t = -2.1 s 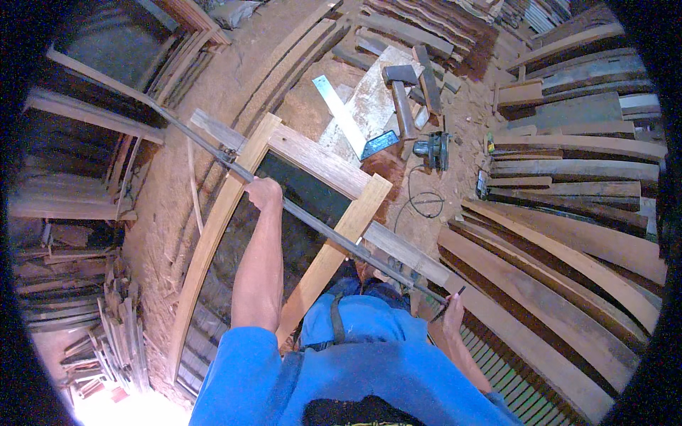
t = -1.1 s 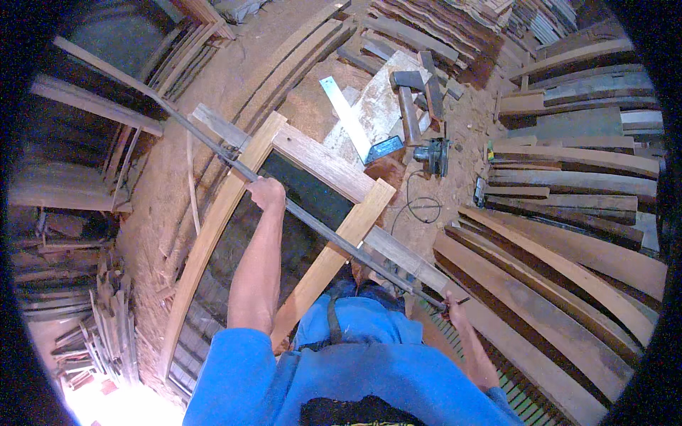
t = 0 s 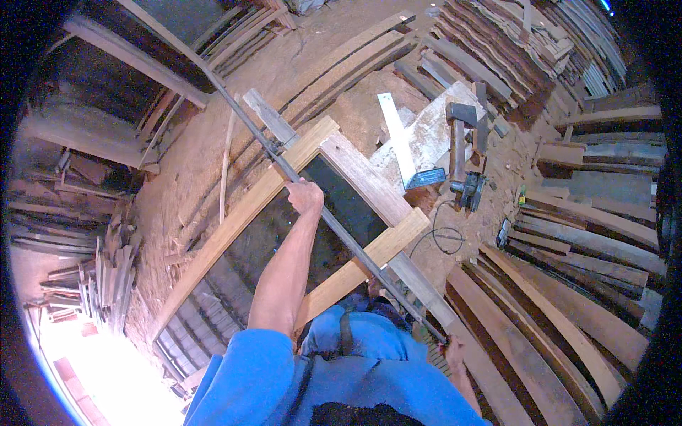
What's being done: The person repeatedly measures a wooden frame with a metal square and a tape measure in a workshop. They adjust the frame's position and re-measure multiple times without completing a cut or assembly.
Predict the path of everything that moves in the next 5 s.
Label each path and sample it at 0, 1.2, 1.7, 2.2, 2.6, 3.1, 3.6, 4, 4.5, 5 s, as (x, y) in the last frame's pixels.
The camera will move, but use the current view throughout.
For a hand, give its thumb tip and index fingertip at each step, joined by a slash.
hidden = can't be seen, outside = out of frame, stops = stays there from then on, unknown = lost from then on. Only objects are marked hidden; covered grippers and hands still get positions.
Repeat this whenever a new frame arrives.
long metal bar clamp: (323, 213) (328, 211) (330, 210) (333, 213) (342, 211) (324, 206) (318, 204) (337, 209) (332, 198) (332, 198)
left hand: (303, 178)/(293, 183) (305, 176)/(292, 181) (308, 174)/(293, 181) (311, 178)/(297, 185) (315, 177)/(299, 183) (307, 173)/(293, 180) (307, 173)/(294, 179) (328, 185)/(298, 180) (340, 282)/(343, 262) (312, 252)/(296, 229)
right hand: (451, 333)/(444, 338) (443, 337)/(439, 343) (454, 331)/(449, 335) (459, 329)/(456, 330) (464, 320)/(460, 321) (446, 343)/(450, 335) (442, 337)/(447, 334) (446, 339)/(450, 336) (496, 318)/(494, 309) (379, 192)/(379, 181)

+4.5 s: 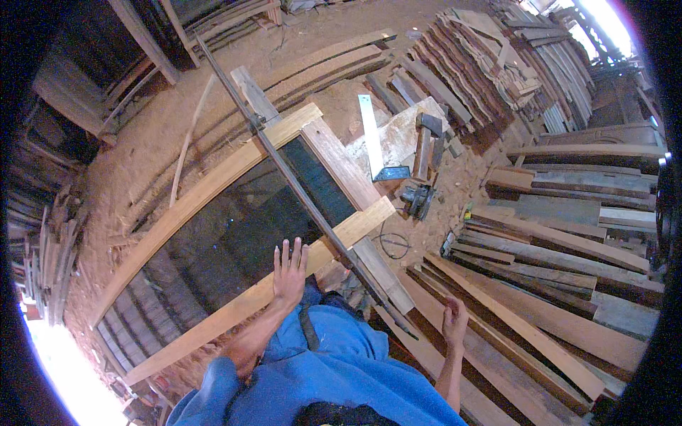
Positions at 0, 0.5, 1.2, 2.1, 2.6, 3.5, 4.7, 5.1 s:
metal try square with dark handle: (373, 144) (373, 144) (373, 144) (373, 144) (373, 144) (373, 144) (362, 189) (360, 186)
left hand: (299, 267)/(304, 246) (278, 231)/(264, 206) (228, 166)/(219, 187) (229, 170)/(218, 187) (227, 175)/(216, 188) (225, 172)/(214, 185) (222, 161)/(212, 166) (221, 158)/(210, 167)
right hand: (451, 308)/(449, 299) (351, 178)/(351, 169) (313, 148)/(324, 123) (320, 154)/(316, 134) (390, 129)/(393, 114) (406, 180)/(412, 191) (405, 233)/(413, 224) (406, 228)/(411, 221)

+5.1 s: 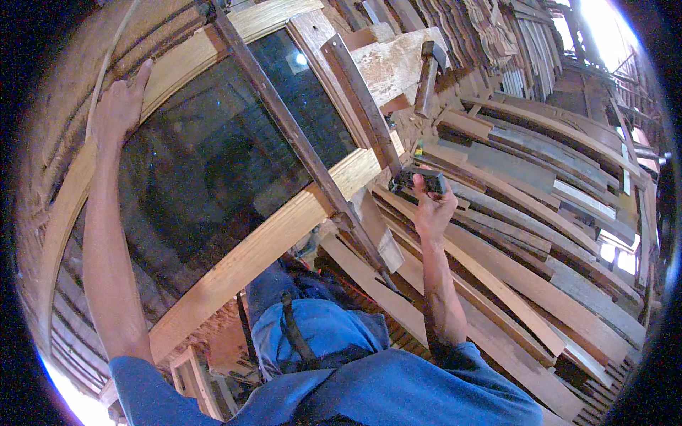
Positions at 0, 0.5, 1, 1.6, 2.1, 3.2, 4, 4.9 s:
metal try square with dark handle: (373, 115) (370, 114) (369, 115) (472, 95) (339, 26) (329, 23) (396, 28) (405, 36)
left hand: (144, 69)/(128, 88) (148, 69)/(127, 90) (153, 68)/(133, 97) (153, 71)/(134, 98) (155, 79)/(140, 109) (156, 87)/(138, 113) (285, 42)/(269, 19) outside
right hand: (415, 177)/(420, 168) (415, 175)/(417, 175) (416, 177)/(418, 178) (534, 92)/(515, 65) outside outside (376, 77)/(363, 59) (388, 90)/(377, 70)

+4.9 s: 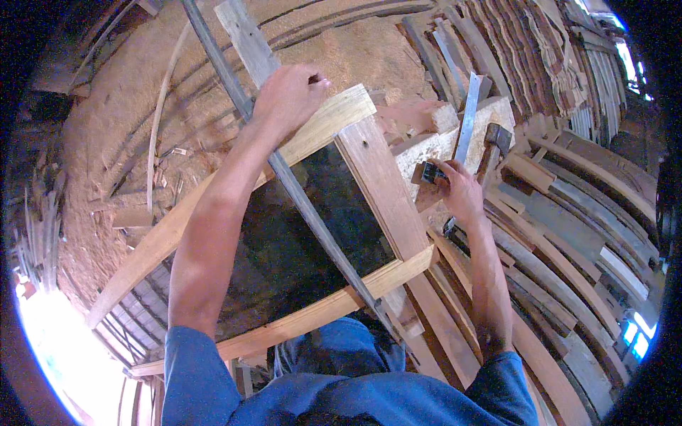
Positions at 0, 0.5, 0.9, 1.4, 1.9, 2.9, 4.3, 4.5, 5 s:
hatchet with wooden handle: (490, 159) (490, 159) (490, 159) (490, 159) (506, 194) (467, 233) (455, 242) (447, 245) (456, 241)
left hand: (330, 81)/(314, 85) (285, 70)/(290, 60) (289, 70)/(287, 72) (336, 160)/(328, 89) (335, 158)/(326, 81) (321, 281)/(308, 271) (316, 279)/(306, 270) (317, 280)/(307, 269) (344, 159)/(312, 95)
right hand: (442, 183)/(434, 160) (439, 186)/(438, 163) (436, 186)/(438, 162) (475, 172)/(491, 169) (481, 208)/(487, 195) (456, 243)/(454, 246) (448, 251)/(446, 249) (440, 257)/(436, 251) (446, 256)/(444, 251)

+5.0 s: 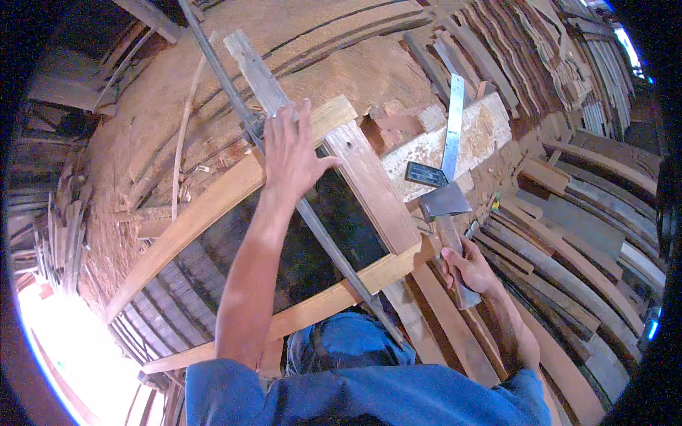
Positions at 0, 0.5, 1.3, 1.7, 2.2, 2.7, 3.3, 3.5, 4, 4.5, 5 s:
metal try square with dark handle: (453, 136) (453, 136) (453, 136) (453, 136) (453, 136) (452, 139) (454, 197) (405, 224) (396, 224) stops
hatchet with wooden handle: (449, 232) (415, 130) (387, 128) (483, 129) (491, 144) (488, 151) stops
left hand: (336, 160)/(302, 106) (336, 166)/(308, 114) (335, 166)/(309, 116) (338, 168)/(311, 116) (334, 159)/(310, 113) (334, 119)/(308, 107) (367, 187)/(348, 141) (402, 285)/(403, 232) (397, 291)/(402, 243) stops
right hand: (442, 250)/(442, 246) (410, 140)/(411, 144) (376, 138)/(380, 136) (466, 139)/(474, 137) (469, 158)/(487, 153) (439, 177)/(453, 176) (454, 252)/(452, 245) (423, 276)/(419, 271) (414, 271)/(412, 262) (415, 261)/(416, 265) (416, 259)/(415, 262)

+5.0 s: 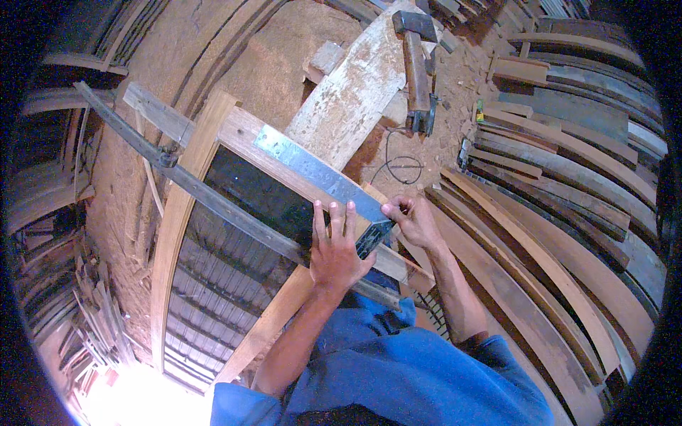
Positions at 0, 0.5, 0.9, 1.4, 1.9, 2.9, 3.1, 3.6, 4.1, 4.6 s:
metal try square with dark handle: (330, 180) (329, 178) (321, 177) (303, 170) (324, 178) (324, 181) (316, 176) (314, 173) (325, 179) (328, 178)
right hand: (382, 209)/(385, 212) (381, 209)/(388, 213) (349, 178)/(351, 164) (305, 157)/(300, 142) (322, 147)/(318, 131) (370, 174)/(373, 166) (344, 185)/(350, 166) (348, 193)/(349, 167) (384, 194)/(395, 189) (378, 210)/(383, 208)

